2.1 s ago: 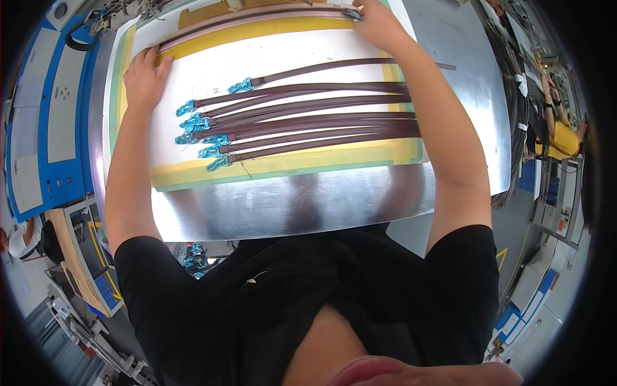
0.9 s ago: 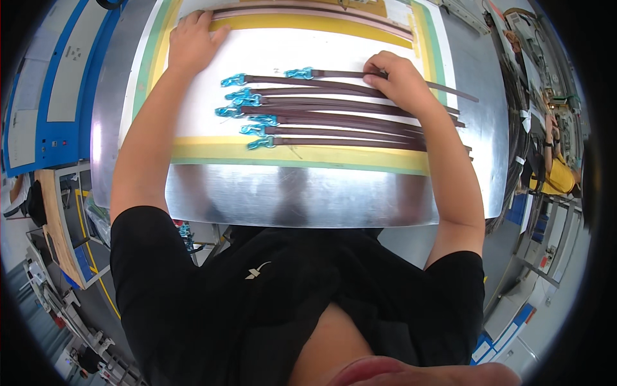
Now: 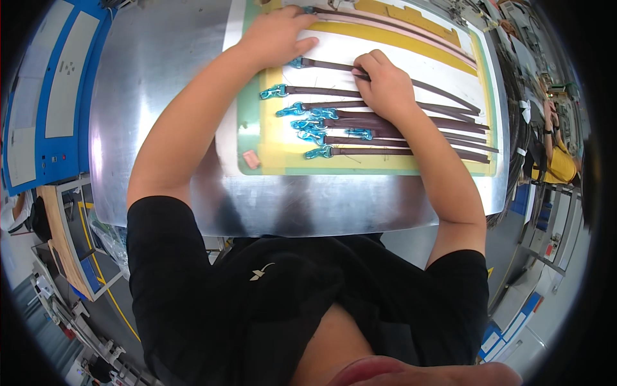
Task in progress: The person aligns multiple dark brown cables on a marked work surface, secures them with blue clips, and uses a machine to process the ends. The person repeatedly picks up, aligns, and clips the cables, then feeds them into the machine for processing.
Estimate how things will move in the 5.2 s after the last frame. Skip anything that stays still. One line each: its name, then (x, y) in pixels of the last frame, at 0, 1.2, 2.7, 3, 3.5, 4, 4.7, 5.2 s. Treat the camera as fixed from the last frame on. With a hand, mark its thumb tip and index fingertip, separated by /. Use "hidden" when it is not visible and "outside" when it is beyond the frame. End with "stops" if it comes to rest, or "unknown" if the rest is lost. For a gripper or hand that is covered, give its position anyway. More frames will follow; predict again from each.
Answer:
dark brown strap with blue clip: (397, 26) (420, 33) (410, 27) (413, 27) (412, 28) (410, 27) (408, 25) (403, 24)
white template board with yellow and green tape: (381, 92) (387, 102) (382, 95) (385, 96) (387, 91) (387, 86) (378, 82) (371, 80)
left hand: (313, 38)/(314, 17) (330, 34)/(326, 7) (334, 36)/(327, 10) (336, 37)/(328, 11) (345, 35)/(330, 14) (339, 32)/(328, 12) (359, 38)/(340, 16) (358, 39)/(332, 15)
right hand: (359, 75)/(360, 67) (362, 21)/(356, 19) (367, 26)/(358, 19) (367, 28)/(355, 17) (370, 29)/(357, 18) (404, 37)/(390, 25) (388, 33)/(375, 21) (419, 42)/(406, 27)

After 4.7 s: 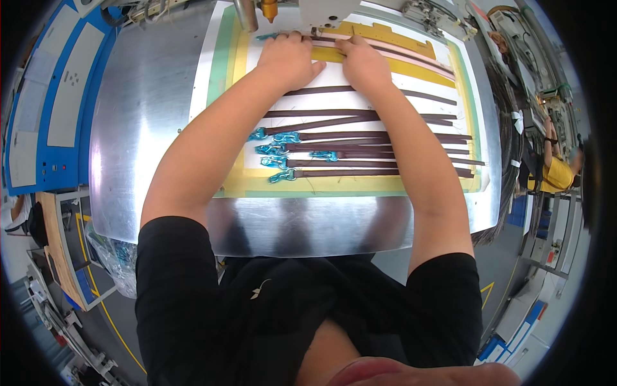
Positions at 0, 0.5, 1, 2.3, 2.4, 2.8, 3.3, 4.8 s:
dark brown strap with blue clip: (371, 44) (367, 44) (357, 43) (344, 40) (344, 40) (335, 37) (322, 35) (319, 36)
white template board with yellow and green tape: (347, 106) (337, 103) (330, 103) (322, 102) (322, 101) (314, 98) (304, 98) (293, 104)
left hand: (320, 64)/(303, 43) (319, 65)/(296, 43) (336, 67)/(318, 39) (359, 66)/(341, 43) (359, 65)/(339, 43) (364, 63)/(348, 40) (384, 69)/(369, 44) (206, 40)/(191, 44)
right hand: (351, 55)/(339, 44) (385, 60)/(373, 46) (388, 61)/(377, 49) (436, 75)/(423, 59) (437, 76)/(424, 60) (427, 70)/(415, 56) (419, 68)/(407, 54) (409, 71)/(403, 59)

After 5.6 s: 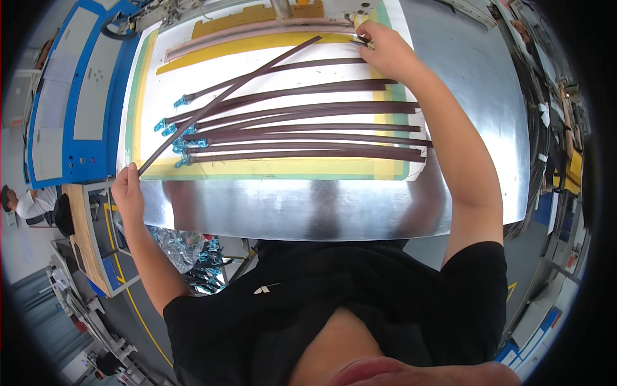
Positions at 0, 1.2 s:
dark brown strap with blue clip: (218, 99) (240, 117)
left hand: (130, 162)/(133, 183) (147, 157)/(149, 162)
right hand: (361, 48)/(360, 32) (383, 73)/(382, 64)

